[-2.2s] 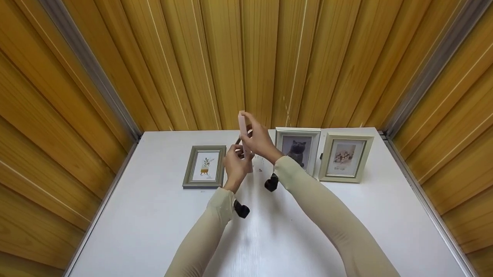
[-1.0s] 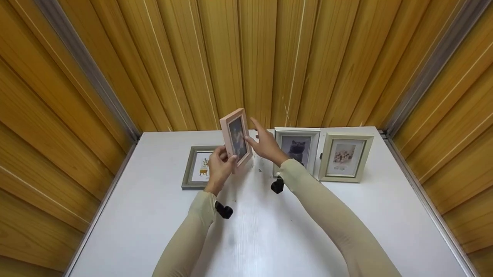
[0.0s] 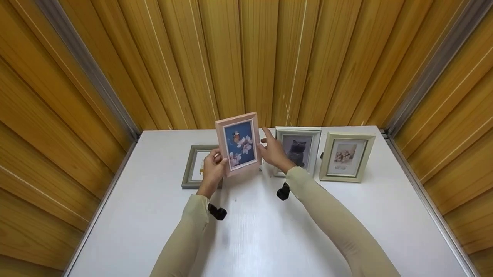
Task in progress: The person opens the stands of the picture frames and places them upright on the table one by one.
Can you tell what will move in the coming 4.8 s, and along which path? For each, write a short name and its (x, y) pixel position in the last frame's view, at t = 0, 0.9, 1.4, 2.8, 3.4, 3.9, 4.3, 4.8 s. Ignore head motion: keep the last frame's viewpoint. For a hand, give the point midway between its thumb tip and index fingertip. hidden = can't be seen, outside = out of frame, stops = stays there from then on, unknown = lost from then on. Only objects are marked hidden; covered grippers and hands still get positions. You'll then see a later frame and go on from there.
pink picture frame with bird and blossoms: (240, 144) (242, 149) (243, 147) (245, 146) (246, 149) stops
left hand: (231, 157) (233, 160) (232, 157) (233, 146) (232, 148) (235, 150) stops
right hand: (264, 137) (263, 142) (264, 141) (265, 146) (265, 150) stops

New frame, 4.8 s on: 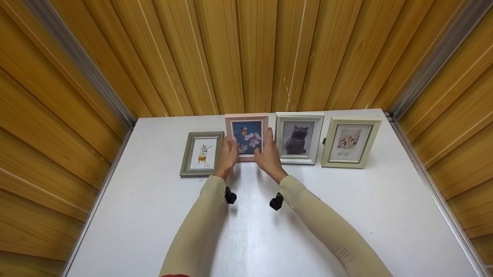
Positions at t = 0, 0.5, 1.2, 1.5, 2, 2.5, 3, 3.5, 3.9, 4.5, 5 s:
gray-green picture frame with plant print: (203, 154) (203, 154) (203, 154) (203, 154) (203, 154) (203, 154) (203, 154) (203, 154) (203, 154) (203, 161) (204, 165)
left hand: (237, 137) (224, 138) (204, 141) (194, 143) (184, 148) (184, 152) (185, 155) (191, 159) (192, 162) (190, 168) (191, 173)
right hand: (268, 140) (264, 143) (235, 152) (224, 153) (220, 153) (215, 151) (214, 154) (216, 157) (217, 159) (222, 164) (225, 169)

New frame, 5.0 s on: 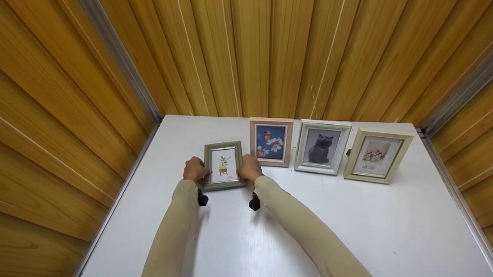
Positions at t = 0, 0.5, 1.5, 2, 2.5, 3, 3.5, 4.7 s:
gray-green picture frame with plant print: (224, 165) (224, 165) (220, 151) (217, 147) (218, 147) (217, 148) (217, 145) (218, 139)
left hand: (212, 172) (212, 172) (207, 160) (206, 158) (207, 158) (207, 159) (206, 157) (210, 152)
right hand: (245, 171) (246, 170) (243, 155) (241, 150) (243, 150) (242, 150) (243, 148) (237, 141)

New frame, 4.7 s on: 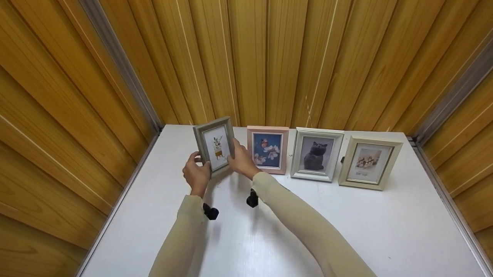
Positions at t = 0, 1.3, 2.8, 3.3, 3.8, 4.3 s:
gray-green picture frame with plant print: (216, 147) (230, 144) (231, 146) (235, 146) stops
left hand: (209, 159) (227, 156) (232, 156) (237, 162) (241, 164) (241, 165)
right hand: (235, 149) (221, 131) (226, 129) (233, 129) (236, 134) (236, 134)

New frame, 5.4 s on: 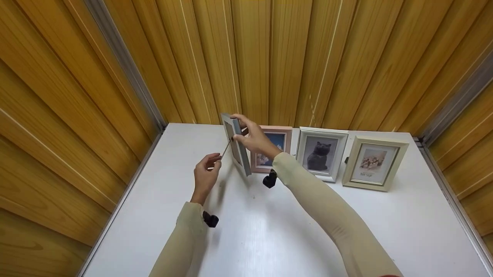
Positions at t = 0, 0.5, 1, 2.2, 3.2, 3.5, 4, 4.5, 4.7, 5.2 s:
gray-green picture frame with plant print: (237, 145) (235, 142) (236, 141) (233, 145) (230, 145) (226, 145) (218, 144) (217, 146) (219, 147) (222, 151)
left hand: (224, 160) (224, 157) (233, 155) (243, 158) (240, 159) (234, 159) (222, 159) (212, 162) stops
right hand: (236, 129) (234, 126) (234, 125) (230, 132) (228, 133) (228, 131) (240, 134) (243, 140) stops

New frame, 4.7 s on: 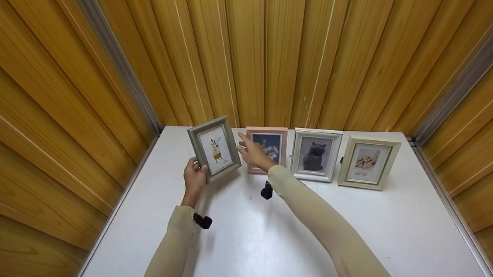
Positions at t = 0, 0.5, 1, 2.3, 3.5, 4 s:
left hand: (208, 163) (208, 164) (207, 161) (207, 152) stops
right hand: (241, 142) (240, 145) (241, 144) (240, 149) (240, 154) (241, 154)

